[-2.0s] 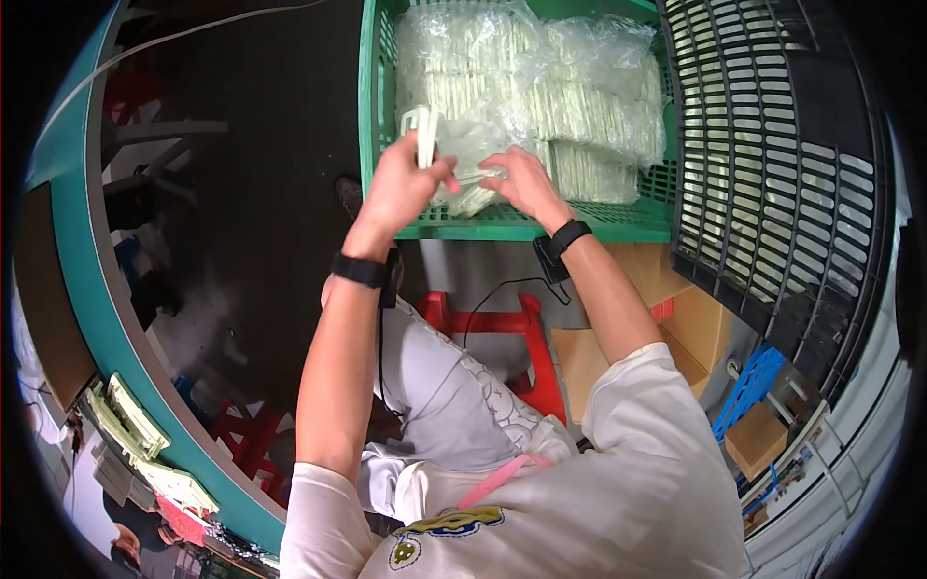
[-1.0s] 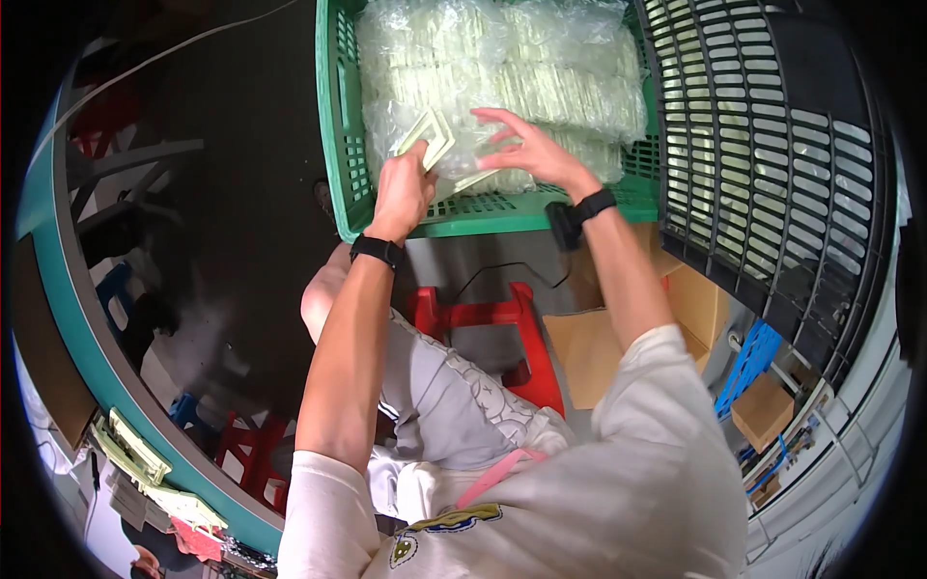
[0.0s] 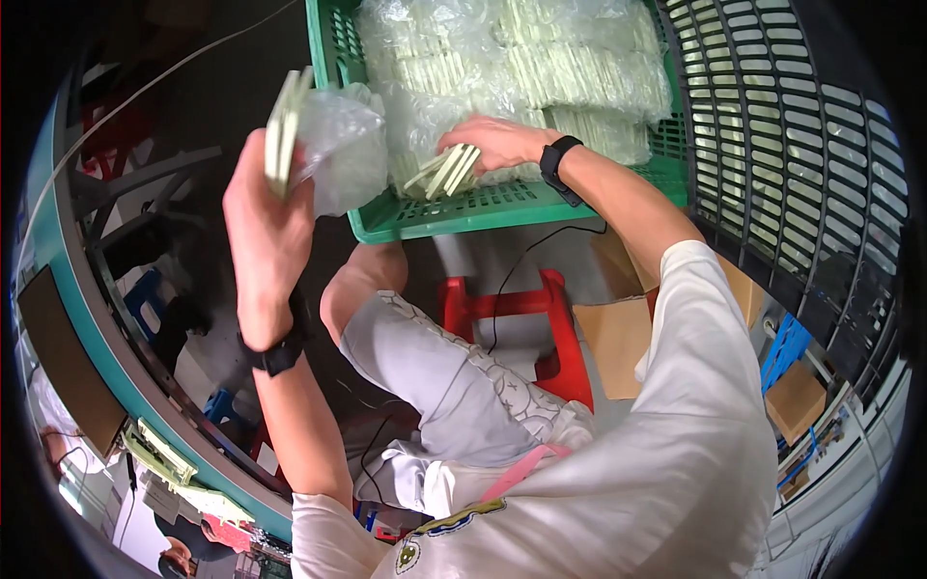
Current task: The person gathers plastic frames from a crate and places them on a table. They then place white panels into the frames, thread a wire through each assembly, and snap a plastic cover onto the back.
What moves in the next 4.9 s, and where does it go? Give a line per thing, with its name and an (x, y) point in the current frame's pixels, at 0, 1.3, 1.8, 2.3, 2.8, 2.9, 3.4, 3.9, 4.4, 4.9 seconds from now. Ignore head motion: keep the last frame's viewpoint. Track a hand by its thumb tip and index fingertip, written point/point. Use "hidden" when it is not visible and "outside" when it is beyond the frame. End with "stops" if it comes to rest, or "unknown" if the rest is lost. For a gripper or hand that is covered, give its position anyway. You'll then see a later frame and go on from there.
stack of pale green plastic frames: (287, 127) (410, 128) (346, 153) (338, 162) (325, 247) (316, 274) (360, 321) (465, 214) (468, 198) (465, 209)
bunch of pale green plastic frames: (446, 171) (571, 100) (435, 137) (608, 129) (612, 147) (602, 137) (633, 59) (586, 101) (609, 104) (651, 68)
clear plastic bag: (345, 148) (483, 152) (451, 159) (588, 143) (596, 138) (583, 138) (589, 126) (559, 130) (565, 119) (541, 76)
left hand: (306, 178)/(301, 156) (451, 148)/(437, 148) (377, 162)/(366, 155) (373, 178)/(365, 179) (339, 270)/(351, 273) (331, 297)/(346, 300) (355, 337)/(386, 346) (477, 217)/(501, 215) (459, 197)/(487, 192) (448, 203)/(473, 198)
right hand: (481, 173)/(440, 150) (584, 79)/(573, 66) (415, 131)/(414, 116) (608, 126)/(607, 117) (616, 138)/(582, 127) (616, 138)/(575, 124) (663, 89)/(647, 50) (623, 106)/(601, 76) (634, 96)/(624, 75) (681, 73)/(676, 44)

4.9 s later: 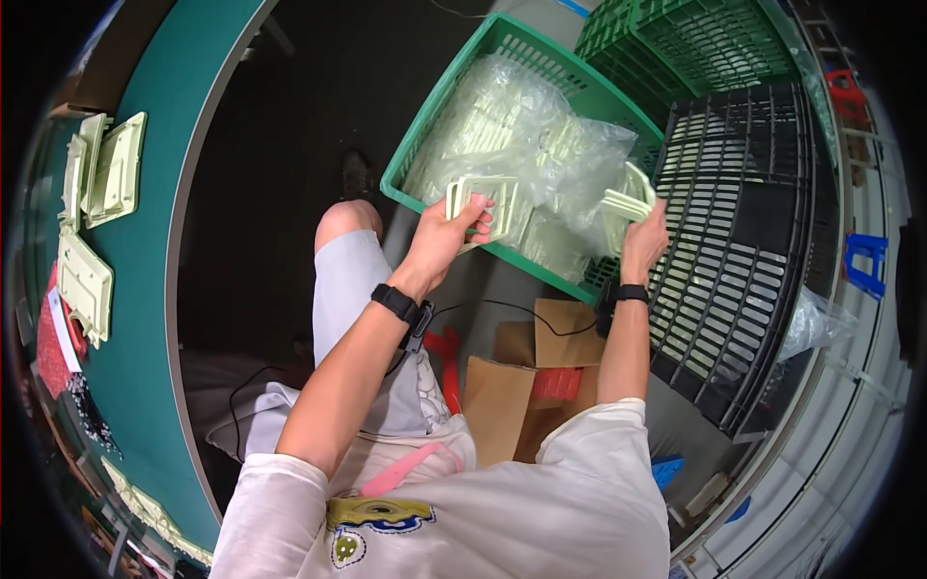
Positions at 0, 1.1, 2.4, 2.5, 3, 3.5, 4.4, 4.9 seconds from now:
stack of pale green plastic frames: (484, 208) (422, 283) (168, 449) (163, 440) (136, 417) (126, 359) (120, 346) (121, 329)
clear plastic bag: (558, 177) (515, 77) hidden hidden hidden hidden hidden hidden
left hand: (481, 196)/(491, 207) (398, 242)/(435, 231) (189, 490)/(138, 454) (191, 478)/(129, 456) (169, 439)/(108, 407) (171, 446)/(113, 419) (170, 371)/(94, 352) (146, 367)/(88, 337)
right hand: (644, 222)/(652, 203) (452, 244)/(425, 197) (144, 416)/(142, 417) (140, 411)/(142, 412) (121, 383)/(120, 382) (106, 339)/(109, 335) (111, 305)/(110, 308) (114, 272)/(111, 272)

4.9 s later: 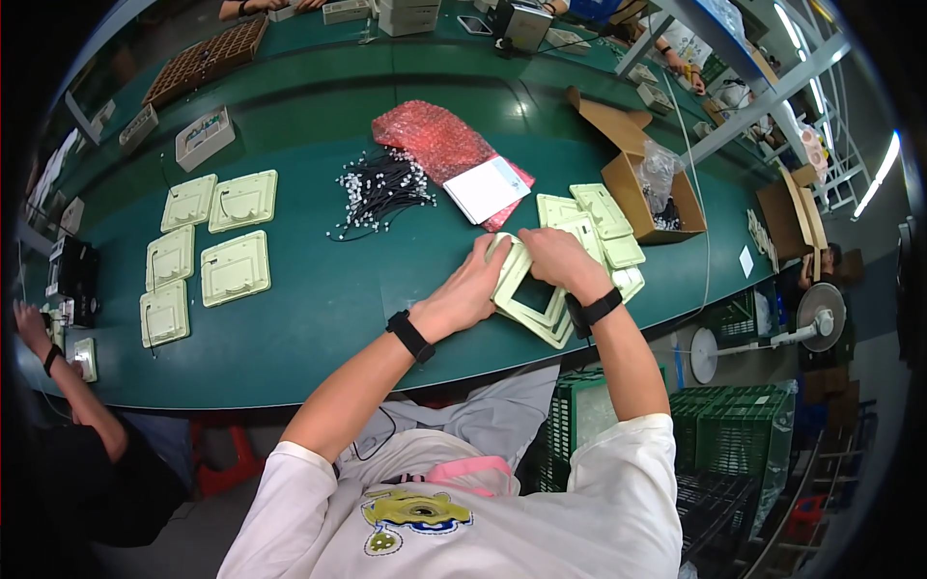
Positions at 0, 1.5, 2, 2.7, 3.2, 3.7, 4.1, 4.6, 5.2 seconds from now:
stack of pale green plastic frames: (533, 289) (517, 267) (524, 272) (524, 271) (516, 263) stops
white rectangular panel: (487, 190) (514, 304) (517, 299) (501, 215) (390, 326) (376, 333) (339, 323) (323, 348) (316, 360)
left hand: (493, 306)/(503, 236) (517, 345)/(503, 293) (518, 312)/(515, 275) (500, 238)/(490, 204) (409, 358)/(370, 291) (389, 366)/(370, 302) (359, 345)/(328, 294) (351, 354)/(303, 302) (297, 358)/(345, 338)
right hand: (537, 258)/(527, 247) (527, 241)/(521, 212) (522, 242)/(520, 207) (543, 246)/(547, 240) (427, 350)/(438, 278) (390, 348)/(394, 280) (420, 336)/(411, 276) (416, 351)/(415, 289) (442, 333)/(382, 322)

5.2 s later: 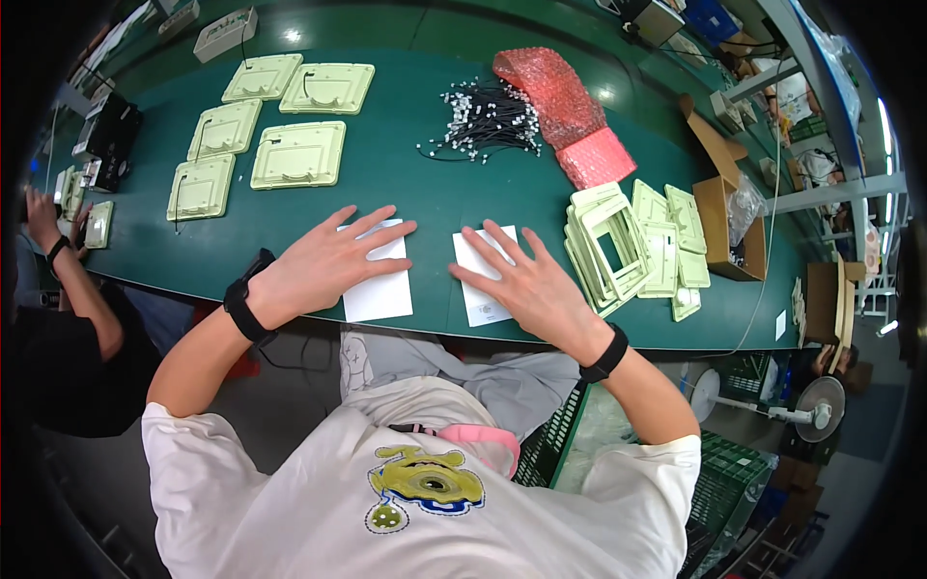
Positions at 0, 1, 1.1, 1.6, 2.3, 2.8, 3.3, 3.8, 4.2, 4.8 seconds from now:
white rectangular panel: (375, 275) (389, 256) stops
short black wire with white connectors: hidden hidden hidden (494, 156) (541, 162) (498, 257) (475, 249) hidden hidden hidden
short black wire with white connectors: hidden hidden hidden (452, 149) (375, 206) (410, 244) (428, 222) (431, 221) (426, 221) (436, 249)
left hand: (343, 267)/(405, 259) (464, 174)/(460, 165) (466, 161)/(465, 156) (441, 152)/(435, 150) (391, 208)/(393, 199) (410, 250)/(404, 244) (455, 274)/(453, 267) (463, 275)/(455, 267) (453, 274)/(449, 267) (424, 259)/(428, 254)
right hand: (508, 285)/(454, 254) (510, 171)/(506, 157) (506, 167)/(501, 156) (501, 164)/(503, 160) (530, 175)/(536, 164) (496, 261)/(494, 256) (493, 259)/(494, 258) (496, 259)/(489, 256) (489, 262)/(485, 257) (450, 257)/(443, 239)

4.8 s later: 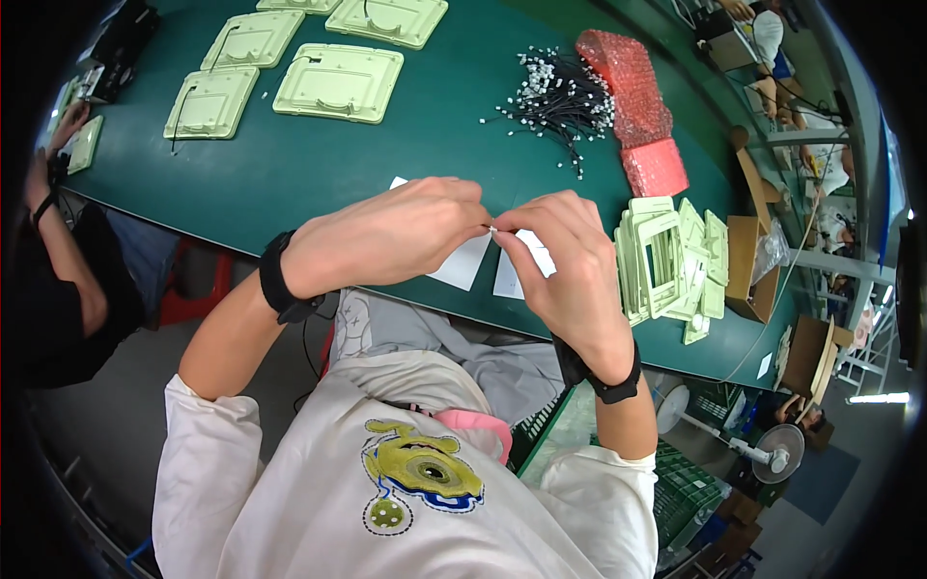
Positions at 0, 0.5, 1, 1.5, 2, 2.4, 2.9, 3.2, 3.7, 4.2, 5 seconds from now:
white rectangular panel: (446, 249) (446, 249) (428, 235) (433, 237) (439, 239) (442, 239) (446, 240) (455, 240) (473, 240) (473, 240) (428, 230)
short black wire with white connectors: (488, 227) (427, 209) (388, 193) (383, 145) hidden hidden hidden hidden hidden (422, 246) hidden
left hand: (472, 236)/(474, 230) (428, 220)/(429, 210) (385, 202)/(383, 196) (377, 201)/(376, 199) (374, 198)/(373, 193) (369, 194)/(372, 190) (368, 191)/(374, 185) (358, 194)/(368, 189) (401, 216)/(400, 213) (421, 254)/(423, 247) (373, 197)/(375, 191)
right hand: (503, 240)/(504, 220) (483, 261)/(491, 246) (448, 293)/(448, 257) (451, 292)/(448, 254) (452, 294)/(446, 253) (450, 294)/(445, 255) (445, 300)/(440, 266) unknown

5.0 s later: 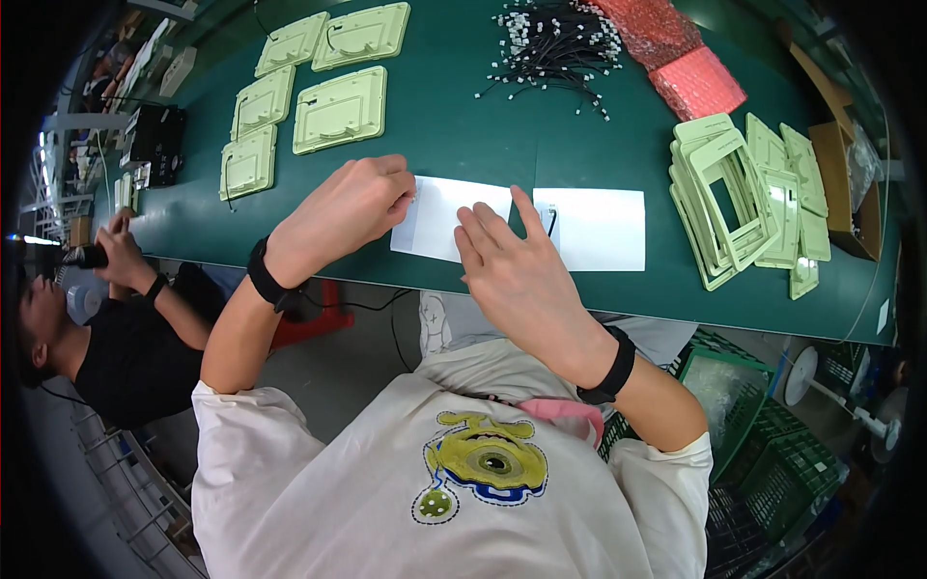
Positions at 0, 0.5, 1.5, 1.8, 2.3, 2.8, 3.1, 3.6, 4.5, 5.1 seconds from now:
short black wire with white connectors: hidden hidden hidden hidden (407, 193) (409, 204) (410, 210) (411, 221) stops
pale green plastic frame: hidden hidden hidden hidden (721, 165) (759, 168) (789, 226) (528, 170) (344, 236) (363, 225)
pale green plastic frame: hidden hidden hidden hidden hidden hidden hidden (721, 170) (576, 170) (604, 163)
left hand: (399, 201)/(401, 195) (396, 200)/(394, 194) (398, 199)/(395, 195) (397, 200)/(401, 196) (390, 208)/(386, 208) (442, 189)/(441, 162) (734, 171)/(722, 155) (474, 131)/(485, 148) (299, 244)/(306, 232) (360, 228)/(332, 190)
right hand: (480, 273)/(471, 228) (481, 271)/(472, 228) (488, 269)/(473, 231) (486, 269)/(472, 229) (678, 204)/(716, 145) (740, 192)/(766, 153) (829, 225)/(789, 203) (705, 193)/(744, 167) (600, 218)/(600, 150) (584, 293)/(582, 229)

